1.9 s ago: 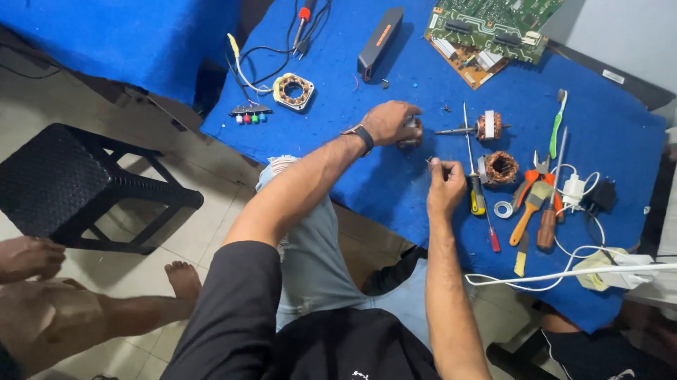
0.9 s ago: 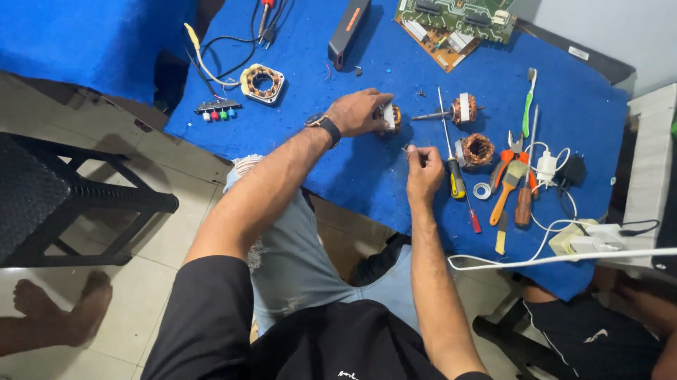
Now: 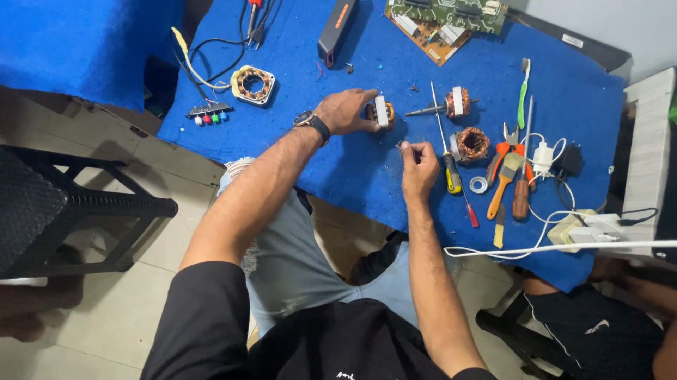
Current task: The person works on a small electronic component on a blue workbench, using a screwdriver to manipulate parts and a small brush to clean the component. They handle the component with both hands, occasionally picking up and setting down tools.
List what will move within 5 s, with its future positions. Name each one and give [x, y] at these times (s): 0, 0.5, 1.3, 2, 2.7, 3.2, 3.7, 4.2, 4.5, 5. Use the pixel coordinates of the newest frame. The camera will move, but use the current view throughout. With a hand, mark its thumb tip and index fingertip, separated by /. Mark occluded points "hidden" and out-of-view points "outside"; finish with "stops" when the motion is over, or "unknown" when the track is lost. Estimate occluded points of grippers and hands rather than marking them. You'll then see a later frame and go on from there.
grey stator with copper windings: [381, 113] [382, 112] [382, 114] [387, 121] [383, 133] [379, 129] [382, 149] [378, 136] stops
left hand: [381, 128]/[377, 91] [383, 127]/[377, 92] [375, 131]/[379, 93] [392, 131]/[383, 97] [388, 127]/[378, 123] [382, 141]/[393, 105] [392, 151]/[389, 128] [390, 140]/[386, 120] [390, 154]/[382, 123] [391, 147]/[384, 134]
right hand: [405, 143]/[407, 149] [405, 143]/[407, 149] [404, 143]/[406, 150] [404, 143]/[407, 150] [412, 141]/[412, 148] [418, 142]/[419, 142] [413, 144]/[414, 143] [413, 144]/[413, 143] [413, 145]/[413, 144] [417, 146]/[424, 142]

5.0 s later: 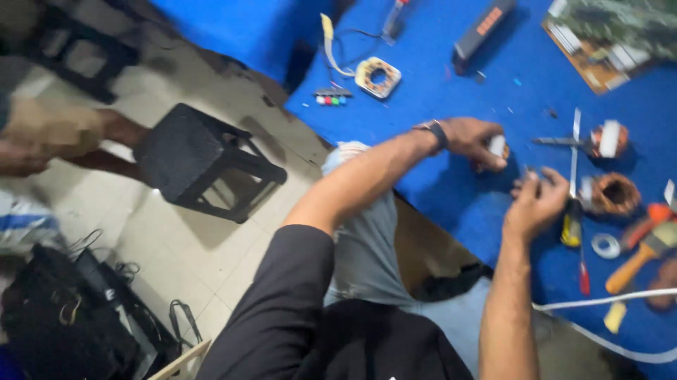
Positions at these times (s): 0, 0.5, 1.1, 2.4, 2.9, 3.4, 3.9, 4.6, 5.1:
grey stator with copper windings: [495, 151] [489, 148] [483, 149] [472, 167] [484, 169] [487, 174] stops
small metal cutters: [532, 176] [531, 173] [528, 185] [518, 198] [516, 198] hidden hidden hidden hidden
left hand: [504, 167]/[499, 152] [509, 121]/[503, 138] [480, 127]/[488, 125] [463, 183]/[474, 140] [495, 180]/[485, 154] [495, 184]/[486, 170] stops
right hand: [535, 174]/[545, 171] [536, 173]/[547, 164] [530, 182]/[534, 177] [520, 195]/[520, 190] [520, 195]/[521, 193] [501, 174]/[509, 180] [483, 179]/[495, 187] [488, 175]/[496, 184] [501, 164]/[507, 174]

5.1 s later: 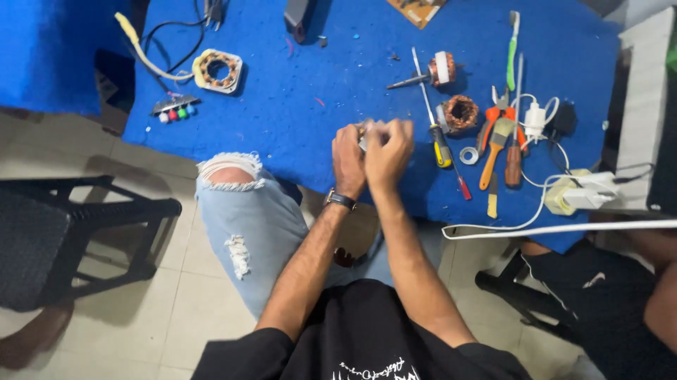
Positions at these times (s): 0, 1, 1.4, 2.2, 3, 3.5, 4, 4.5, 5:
grey stator with copper windings: [367, 137] [367, 137] [374, 133] [370, 134] [371, 134] [377, 133] [376, 135] [381, 138] [377, 141]
left hand: [375, 141]/[365, 134] [378, 141]/[368, 128] [377, 139]/[367, 130] [382, 144]/[368, 131] [384, 144]/[368, 132] [376, 140]/[367, 136] [397, 137]/[364, 114] [391, 157]/[367, 117] [388, 152]/[373, 118]
right hand: [372, 128]/[381, 136] [375, 120]/[385, 129] [369, 137]/[380, 145] [381, 124]/[392, 134] [383, 106]/[395, 115] [373, 137]/[384, 146] [403, 143]/[405, 147] [412, 140]/[413, 142] [378, 148]/[387, 152]

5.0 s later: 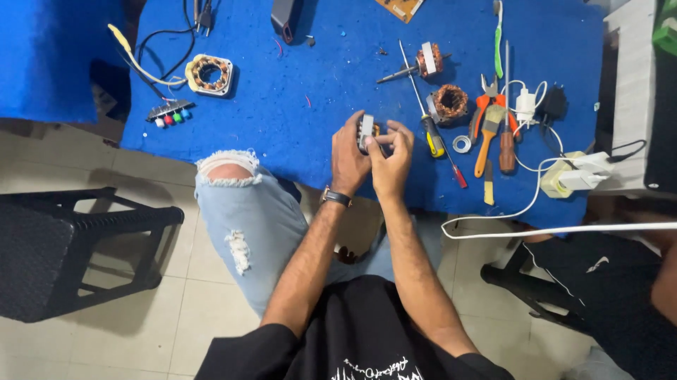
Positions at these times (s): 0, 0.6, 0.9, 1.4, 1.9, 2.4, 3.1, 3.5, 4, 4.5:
grey stator with copper windings: [368, 133] [365, 135] [363, 139] [366, 131] [364, 132] [369, 129] [367, 129] [370, 132] [356, 91] [342, 93]
small metal cutters: [381, 142] hidden hidden hidden hidden hidden hidden [398, 141] [390, 139] [388, 144]
left hand: [380, 144]/[363, 111] [384, 146]/[366, 112] [379, 147]/[364, 117] [379, 140]/[365, 112] [383, 143]/[364, 110] [383, 141]/[366, 110] [386, 142]/[371, 109] [381, 144]/[367, 108] [371, 101]/[353, 70] [346, 117]/[306, 87]
right hand: [370, 140]/[379, 143] [367, 113]/[379, 118] [362, 118]/[373, 120] [366, 130]/[375, 132] [371, 122]/[377, 125] [377, 120]/[377, 119] [367, 101]/[387, 83] [386, 132]/[390, 131] [389, 140]/[394, 128] [383, 180]/[392, 164]

